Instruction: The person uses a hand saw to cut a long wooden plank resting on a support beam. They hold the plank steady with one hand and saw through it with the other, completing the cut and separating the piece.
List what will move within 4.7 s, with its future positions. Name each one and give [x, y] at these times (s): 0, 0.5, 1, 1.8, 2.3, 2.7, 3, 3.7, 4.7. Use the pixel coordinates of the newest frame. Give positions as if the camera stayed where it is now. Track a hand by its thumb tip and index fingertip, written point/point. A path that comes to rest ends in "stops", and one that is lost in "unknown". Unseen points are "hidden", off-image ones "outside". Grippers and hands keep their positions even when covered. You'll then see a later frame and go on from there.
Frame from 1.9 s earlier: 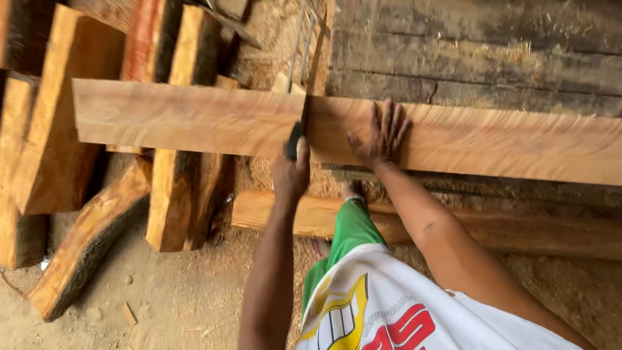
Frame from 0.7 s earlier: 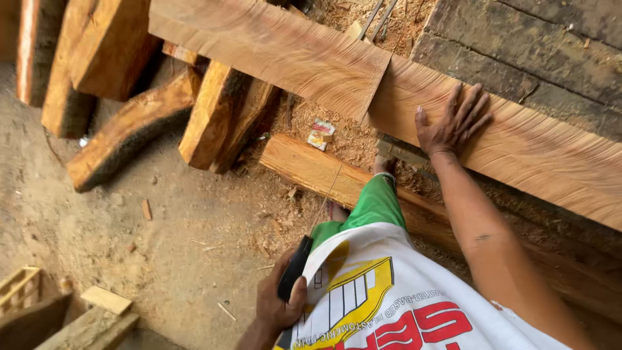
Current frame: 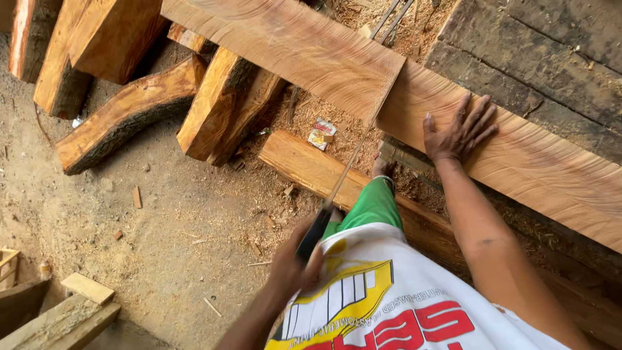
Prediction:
hand saw with black handle: [346, 173] [424, 52] [351, 164] [349, 170] [396, 73] [368, 122] [411, 42] [409, 56] [403, 64]
long wooden plank: [510, 156] [538, 171] [542, 170] [550, 170] [540, 167] [536, 159] [555, 170] [559, 177] [567, 175]
left hand: [326, 236]/[320, 214] [424, 63]/[401, 74] [330, 243]/[321, 213] [328, 249]/[320, 219] [392, 125]/[378, 108] [360, 186]/[350, 163] [432, 51]/[410, 66] [422, 71]/[405, 84] [403, 108]/[388, 98]
right hand: [428, 116]/[473, 92] [427, 112]/[474, 93] [432, 112]/[477, 91] [434, 113]/[480, 90] [433, 101]/[480, 79] stops

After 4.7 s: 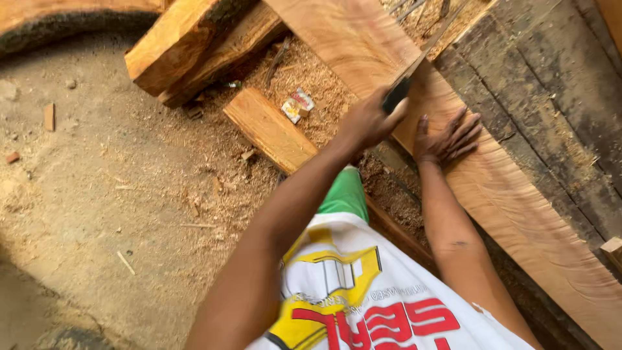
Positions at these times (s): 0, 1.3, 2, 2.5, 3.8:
hand saw with black handle: [418, 63] [395, 88] [344, 140] [354, 125] [414, 70]
long wooden plank: [510, 204] [497, 200] [480, 186] [483, 195] [488, 199]
left hand: [406, 107]/[391, 93] [376, 147]/[366, 118] [317, 219]/[312, 182] [329, 197]/[327, 158] [405, 119]/[398, 90]

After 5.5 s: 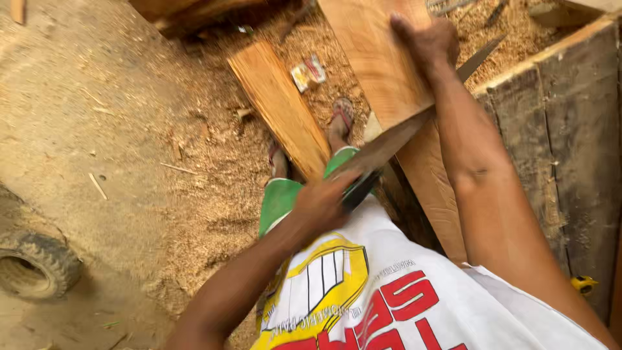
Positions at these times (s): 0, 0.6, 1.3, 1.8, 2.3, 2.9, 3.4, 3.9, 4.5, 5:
hand saw with black handle: [394, 141] [411, 127] [360, 136] [260, 137] [290, 124] [298, 122] [307, 127] [311, 131] [364, 127] [283, 98]
long wooden plank: [437, 199] [437, 199] [437, 199] [437, 199] [437, 199] [437, 199] [437, 199] [578, 345] [533, 344] [479, 314]
short wooden plank piece: [379, 53] [388, 71] [364, 56] outside [557, 93] [542, 209] [535, 190] [529, 169] stops
left hand: [349, 207]/[356, 177] [381, 176]/[385, 148] [332, 177]/[341, 151] [243, 178]/[238, 169] [262, 150]/[257, 142] [282, 141]/[274, 139] [289, 143]/[282, 140] [311, 129]/[303, 128] [373, 140]/[365, 129] [291, 104]/[282, 97]
right hand: [389, 23]/[411, 36] [385, 27]/[419, 31] [376, 16]/[413, 19] outside/[502, 4] [580, 157]/[595, 187] [568, 244]/[597, 256] unknown

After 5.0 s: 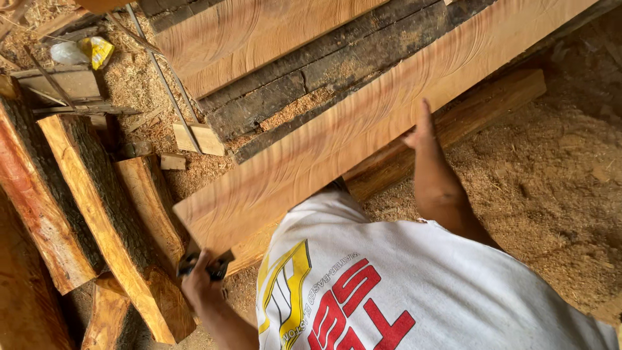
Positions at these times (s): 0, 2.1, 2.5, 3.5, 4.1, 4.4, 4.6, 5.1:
hand saw with black handle: [199, 258] hidden hidden outside [268, 340] [273, 324] [264, 309] [260, 280]
long wooden plank: [389, 105] [530, 347] [589, 289] [355, 270] [338, 172] [337, 141] [328, 123] [309, 126]
right hand: [426, 88]/[424, 104] [512, 224]/[492, 228] [606, 232]/[581, 188] [392, 181]/[420, 165] [343, 125]/[352, 76] [326, 112]/[348, 82] [311, 101]/[324, 71] [345, 137]/[305, 78]

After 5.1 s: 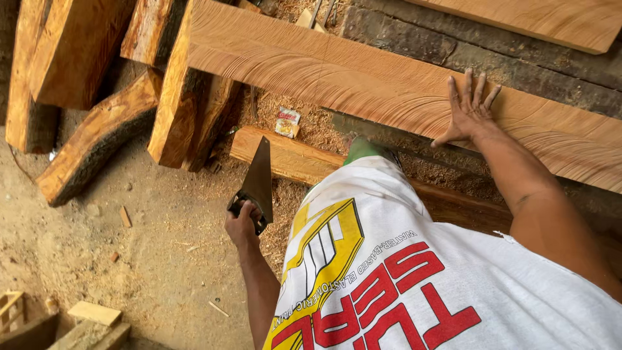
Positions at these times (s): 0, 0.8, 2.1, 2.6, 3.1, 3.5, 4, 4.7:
hand saw with black handle: [257, 187] [225, 179] [312, 95] [312, 107] [305, 124] [312, 95] [320, 67] [324, 63]
long wooden plank: [428, 99] [429, 97] [389, 93] [390, 94] [390, 94] [391, 94] [388, 93] [394, 98]
left hand: [249, 203]/[244, 203] [220, 202]/[214, 202] [310, 143]/[302, 124] [309, 159]/[301, 140] [294, 184]/[291, 163] [310, 143]/[304, 128] [320, 98]/[314, 88] [322, 106]/[314, 96]
right hand: [429, 150]/[449, 72] [381, 97]/[416, 49] [330, 32]/[349, 39] unknown

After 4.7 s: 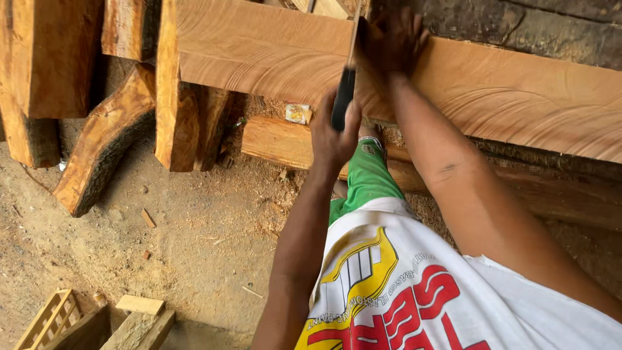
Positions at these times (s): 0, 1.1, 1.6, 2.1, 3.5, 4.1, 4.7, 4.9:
hand saw with black handle: [352, 56] [330, 162] [350, 58] [344, 80] [354, 38] [354, 26] [326, 175] [348, 44]
long wooden plank: [437, 86] [434, 83] [441, 82] [444, 85] [457, 81] [443, 83] stops
left hand: [353, 112]/[341, 97] [323, 257]/[312, 230] [351, 125]/[339, 112] [334, 138]/[331, 126] [358, 79]/[344, 64] [359, 82]/[343, 62] [313, 270]/[300, 240] [349, 100]/[336, 82]
right hand: [355, 13]/outside [359, 7]/[382, 10] [357, 8]/[383, 3] [359, 11]/outside [388, 66]/[433, 27] [388, 72]/[432, 32] [389, 66]/[433, 28] [386, 71]/[433, 30]

